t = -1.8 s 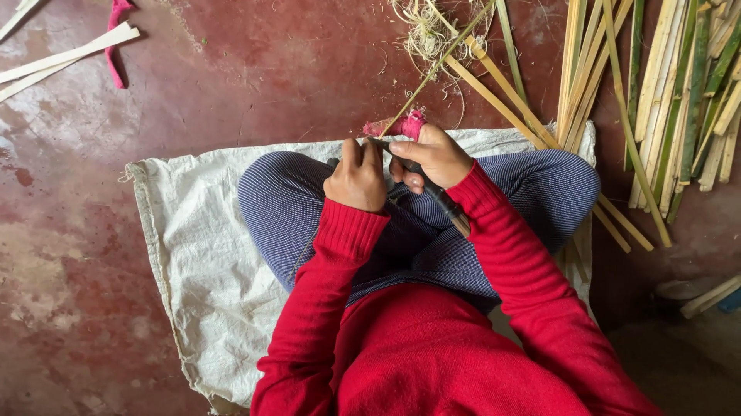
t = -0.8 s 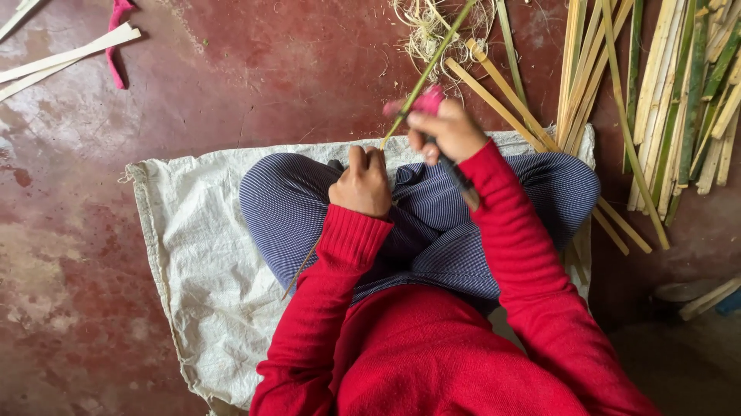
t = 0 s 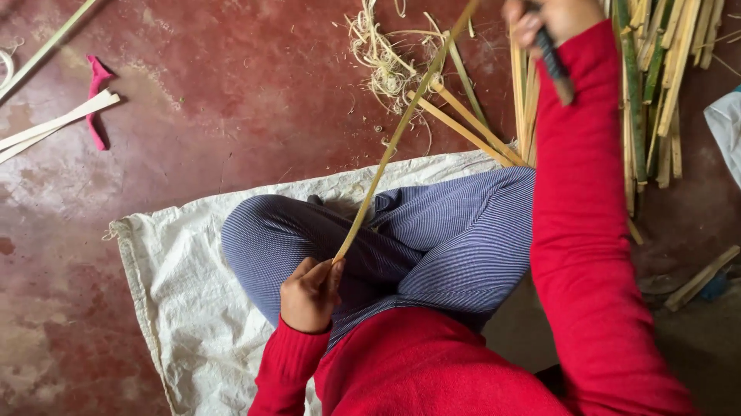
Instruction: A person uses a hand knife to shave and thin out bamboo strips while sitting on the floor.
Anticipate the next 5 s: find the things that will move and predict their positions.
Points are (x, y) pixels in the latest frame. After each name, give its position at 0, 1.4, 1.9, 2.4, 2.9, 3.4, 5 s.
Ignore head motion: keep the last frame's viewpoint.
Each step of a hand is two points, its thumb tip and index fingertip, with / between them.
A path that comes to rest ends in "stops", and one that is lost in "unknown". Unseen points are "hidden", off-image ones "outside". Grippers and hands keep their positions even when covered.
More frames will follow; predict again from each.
dark-handled knife: (546, 49) (422, 214) (416, 212) (458, 105) (448, 86) (559, 178) hidden
green-backed bamboo strip: (394, 144) (381, 111) (369, 111) (390, 121) (164, 89) (163, 195) (231, 183)
tan bamboo slat: (509, 153) (509, 153) (509, 153) (509, 153) (509, 153) (509, 153) (571, 131)
left hand: (339, 261)/(340, 263) (358, 201)/(363, 188) (372, 192)/(372, 197) (342, 246)/(342, 239) (160, 259)/(160, 274) (184, 301)/(182, 299) unknown
right hand: outside (381, 175)/(362, 167) (376, 182)/(368, 180) (434, 40)/(424, 42) (446, 97)/(449, 87) (543, 185)/(543, 178) (519, 203)/(540, 204)

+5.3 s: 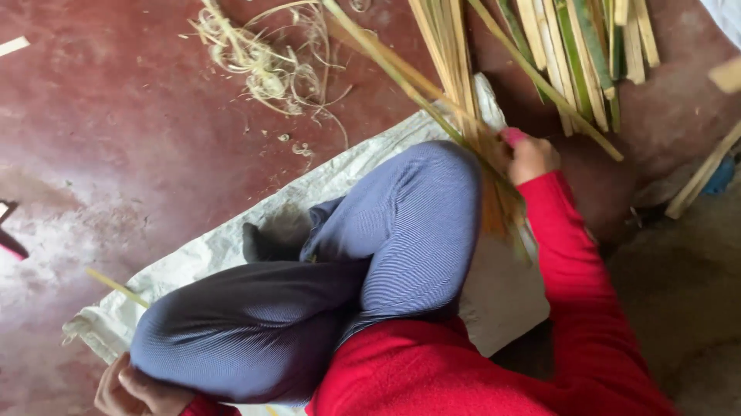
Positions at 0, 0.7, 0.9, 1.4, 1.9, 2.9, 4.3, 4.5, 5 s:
dark-handled knife: hidden hidden hidden hidden hidden hidden (316, 177) (311, 170) (330, 121)
yellow bamboo strip: hidden hidden hidden hidden hidden hidden (259, 154) (276, 194) (296, 172)
bunch of bamboo strips: (456, 81) (456, 81) (456, 81) (465, 87) (546, 100) (475, 58) (339, 174) stops
long olive bamboo slat: (538, 81) (521, 64) (523, 56) (420, 52) hidden hidden hidden hidden hidden
left hand: (127, 369)/(133, 358) (128, 348)/(139, 336) (128, 349)/(134, 338) (130, 343)/(140, 331) (128, 348)/(133, 336) (134, 336)/(146, 325) (261, 162)/(263, 158) (275, 170)/(276, 164) (299, 196)/(296, 186)
right hand: (508, 152)/(502, 137) (542, 93)/(542, 72) (529, 80)/(540, 71) (488, 144)/(498, 136) (547, 138)/(557, 120) (480, 114)/(482, 104) (272, 143)/(287, 160) (272, 142)/(278, 150) (286, 77)/(285, 60)

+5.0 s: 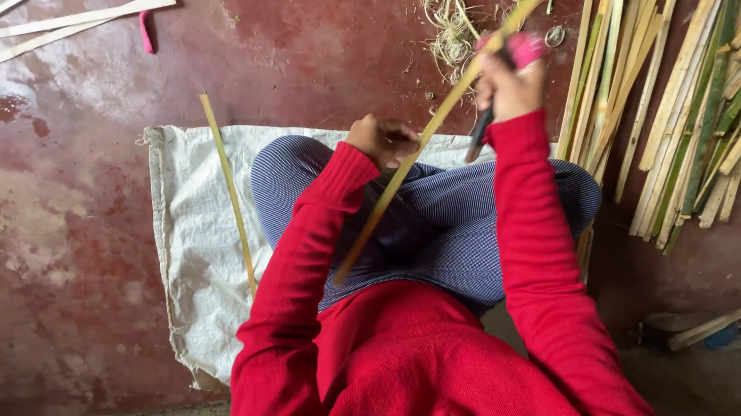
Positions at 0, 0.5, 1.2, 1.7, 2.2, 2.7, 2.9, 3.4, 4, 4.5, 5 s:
dark-handled knife: (491, 104) (549, 90) (555, 93) (578, 103) (485, 127) (455, 146) (456, 145) (465, 142) (461, 146) (465, 138) (482, 101)
yellow bamboo strip: (431, 129) (488, 88) (496, 97) (502, 121) (484, 75) (409, 113) (410, 113) (418, 114) (416, 109) (419, 105) (430, 94)
thin bamboo sliver: hidden (452, 97) (160, 107) (485, 15) stops
left hand: (415, 151)/(416, 143) (402, 119)/(397, 120) (119, 32)/(127, 22) outside (456, 102)/(463, 89) (414, 108)/(419, 99) (415, 112)/(420, 107) (427, 118)/(423, 123) (427, 104)/(424, 119) (431, 107)/(423, 117) (431, 96)/(432, 104)
right hand: (486, 50)/(494, 38) (560, 25)/(575, 23) (565, 41)/(575, 33) (612, 50)/(614, 45) (495, 65)/(496, 67) (428, 105)/(421, 89) (423, 107)/(417, 91) (433, 102)/(434, 105) (426, 102)/(419, 94) (431, 94)/(438, 99) (477, 44)/(462, 44)

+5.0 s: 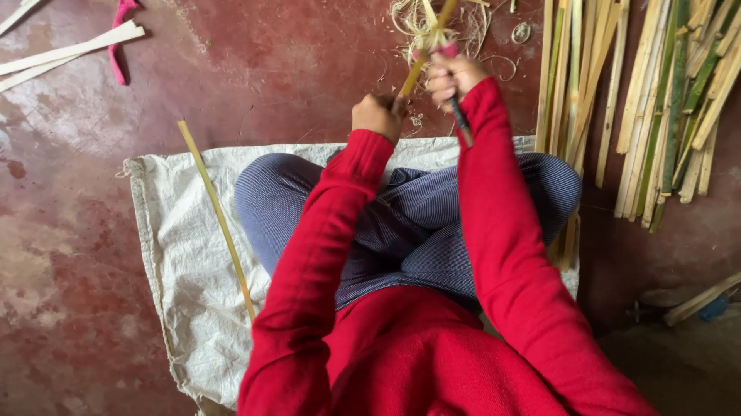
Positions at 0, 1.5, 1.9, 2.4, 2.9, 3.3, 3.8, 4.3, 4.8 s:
dark-handled knife: (453, 102) (428, 142) (425, 139) (428, 122) (527, 70) (430, 138) (426, 126) (435, 100) (529, 52)
yellow bamboo strip: (402, 98) (387, 118) (383, 110) (382, 115) (371, 129) (381, 106) (382, 103) (380, 114) (378, 147)
left hand: (403, 100)/(405, 108) (388, 115)/(394, 117) (385, 117)/(383, 117) (382, 125)/(384, 143) (357, 171)/(366, 173) (381, 109)/(383, 108) (382, 104)/(381, 106) (377, 125)/(376, 126) (368, 187)/(373, 191)
right hand: (442, 47)/(428, 48) (395, 110)/(390, 97) (394, 107)/(385, 97) (403, 82)/(388, 78) outside/(502, 8) (402, 97)/(402, 87) (395, 93)/(396, 93) (406, 63)/(400, 61) (498, 1)/(491, 10)

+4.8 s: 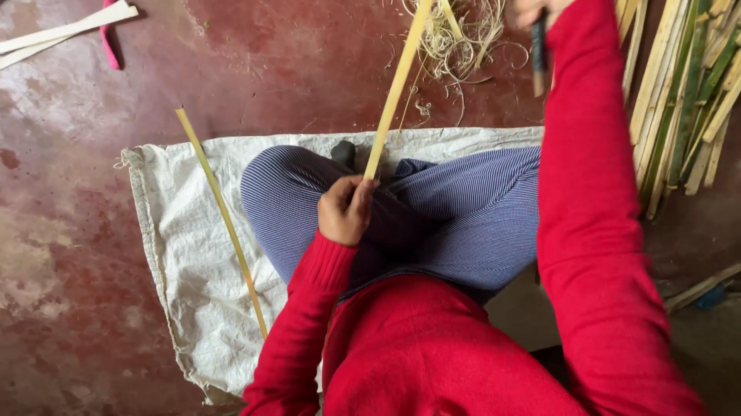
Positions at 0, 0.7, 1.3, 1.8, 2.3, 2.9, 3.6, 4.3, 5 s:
dark-handled knife: (538, 40) (454, 112) (439, 118) (454, 101) (506, 77) (438, 132) (464, 96) (460, 118) (455, 142)
yellow bamboo strip: (380, 141) (387, 133) (388, 118) (390, 131) (390, 170) (395, 101) (401, 128) (389, 118) (404, 133)
left hand: (369, 183)/(374, 186) (382, 150)/(387, 157) (388, 129)/(388, 130) (387, 147)/(390, 150) (382, 190)/(384, 195) (394, 112)/(393, 109) (396, 141)/(394, 139) (393, 129)/(397, 127) (400, 145)/(405, 136)
right hand: outside (428, 73)/(424, 72) (411, 82)/(403, 74) (426, 64)/(418, 59) (488, 32)/(473, 27) (405, 101)/(394, 95) (433, 63)/(421, 49) (480, 39)/(503, 22) (429, 103)/(425, 105)

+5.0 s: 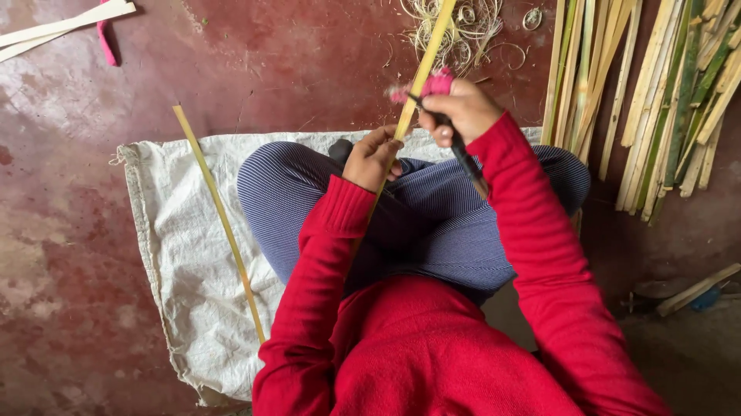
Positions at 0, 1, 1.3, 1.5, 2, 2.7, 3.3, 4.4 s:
dark-handled knife: (453, 139) (445, 151) (443, 145) (441, 143) (451, 112) (557, 54) (443, 143) (441, 150)
yellow bamboo strip: (401, 129) (401, 120) (399, 118) (397, 115) (397, 120) (389, 146) (391, 115) (400, 114)
left hand: (397, 142)/(402, 133) (405, 126)/(402, 145) (401, 120)/(391, 146) (397, 117)/(388, 146) (397, 125)/(391, 150) (377, 181)/(377, 196) (390, 124)/(393, 121) (399, 127)/(396, 123)
right hand: (427, 99)/(422, 102) (409, 118)/(409, 116) (410, 113)/(402, 98) (407, 111)/(398, 93) (422, 76)/(416, 65) (507, 5)/(494, 2) (411, 106)/(402, 98) (407, 118)/(403, 113)

